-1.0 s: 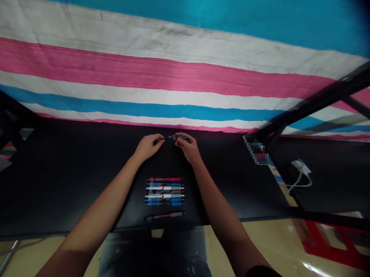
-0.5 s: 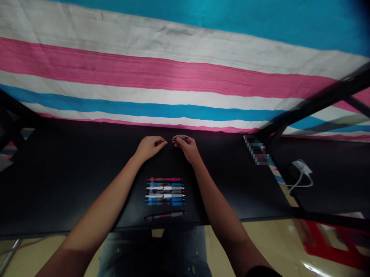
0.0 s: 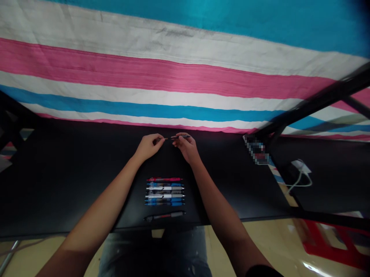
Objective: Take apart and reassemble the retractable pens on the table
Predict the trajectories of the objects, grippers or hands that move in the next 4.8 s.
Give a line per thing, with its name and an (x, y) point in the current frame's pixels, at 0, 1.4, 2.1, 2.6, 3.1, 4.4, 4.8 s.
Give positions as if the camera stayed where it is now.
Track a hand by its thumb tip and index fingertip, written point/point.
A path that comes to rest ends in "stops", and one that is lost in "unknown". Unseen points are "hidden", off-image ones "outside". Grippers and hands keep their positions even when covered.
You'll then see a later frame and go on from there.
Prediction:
left hand: (164, 140)/(164, 141) (159, 134)/(162, 132) (160, 134)/(160, 132) (162, 135)/(159, 133) (161, 134)/(159, 133) (162, 135)/(163, 132) (161, 140)/(165, 138)
right hand: (179, 137)/(177, 136) (174, 140)/(175, 138) stops

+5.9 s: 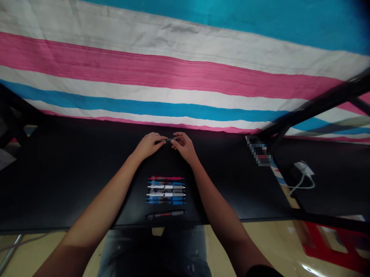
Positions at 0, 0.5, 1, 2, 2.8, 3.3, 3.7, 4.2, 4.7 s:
black retractable pen: (168, 140) (167, 140) (167, 140) (167, 141) (165, 135) (161, 137) (158, 136) (160, 136) (163, 136)
left hand: (165, 142)/(169, 140) (165, 143)/(167, 140) (165, 142)/(167, 140) (165, 142)/(166, 142) (162, 133)/(160, 131) (145, 123)/(159, 136) (140, 123)/(154, 135) (143, 124)/(154, 136) (149, 125)/(159, 131)

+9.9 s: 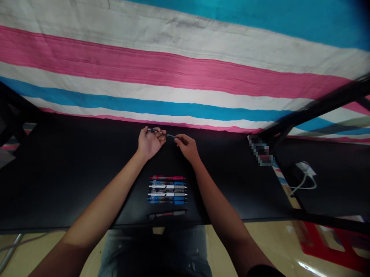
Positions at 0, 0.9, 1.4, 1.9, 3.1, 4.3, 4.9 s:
black retractable pen: (163, 135) (169, 133) (171, 136) (170, 138) (171, 141) stops
red retractable pen: (167, 178) (167, 178) (167, 178) (167, 178) (167, 178) (167, 171) (168, 164)
left hand: (148, 125)/(157, 130) (153, 121)/(158, 129) (162, 135)/(160, 135) (162, 138)/(160, 137) (162, 140)/(163, 138) (163, 142)/(164, 141) (163, 136)/(165, 136)
right hand: (175, 139)/(174, 139) (178, 137)/(177, 137) (181, 136)/(180, 135) (179, 137)/(178, 138) (183, 141)/(182, 142) (174, 173)/(172, 174) (176, 166)/(174, 165)

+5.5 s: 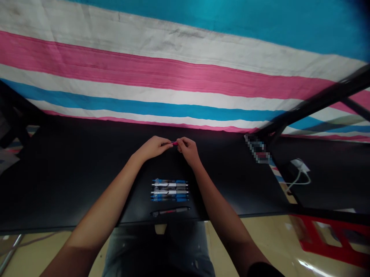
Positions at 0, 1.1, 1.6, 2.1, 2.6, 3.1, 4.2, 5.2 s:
red retractable pen: (173, 144) (167, 146) (166, 147) (166, 147) (165, 146) (169, 144) stops
left hand: (172, 146)/(174, 147) (169, 145)/(168, 150) (169, 148)/(167, 150) (167, 148)/(166, 151) (167, 148)/(166, 150) (167, 147)/(166, 151) (167, 146)/(168, 147) (168, 148)/(162, 147)
right hand: (177, 139)/(177, 147) (173, 142)/(173, 147) (171, 144)/(172, 147) (170, 145)/(172, 146) (169, 145)/(171, 146) (179, 138)/(179, 139) (173, 143)/(172, 142) (176, 142)/(174, 139)

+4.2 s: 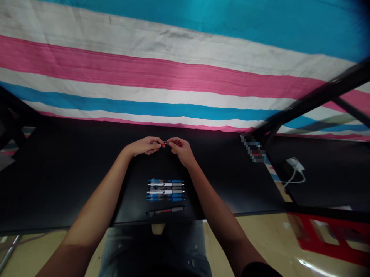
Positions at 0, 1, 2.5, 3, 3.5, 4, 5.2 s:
left hand: (163, 146)/(164, 146) (164, 147)/(158, 147) (163, 146)/(159, 148) stops
right hand: (169, 143)/(168, 142) (172, 141)/(170, 139) (171, 140)/(175, 143) (172, 139)/(170, 139) (172, 140)/(169, 136) (172, 139)/(171, 139) (172, 140)/(172, 139)

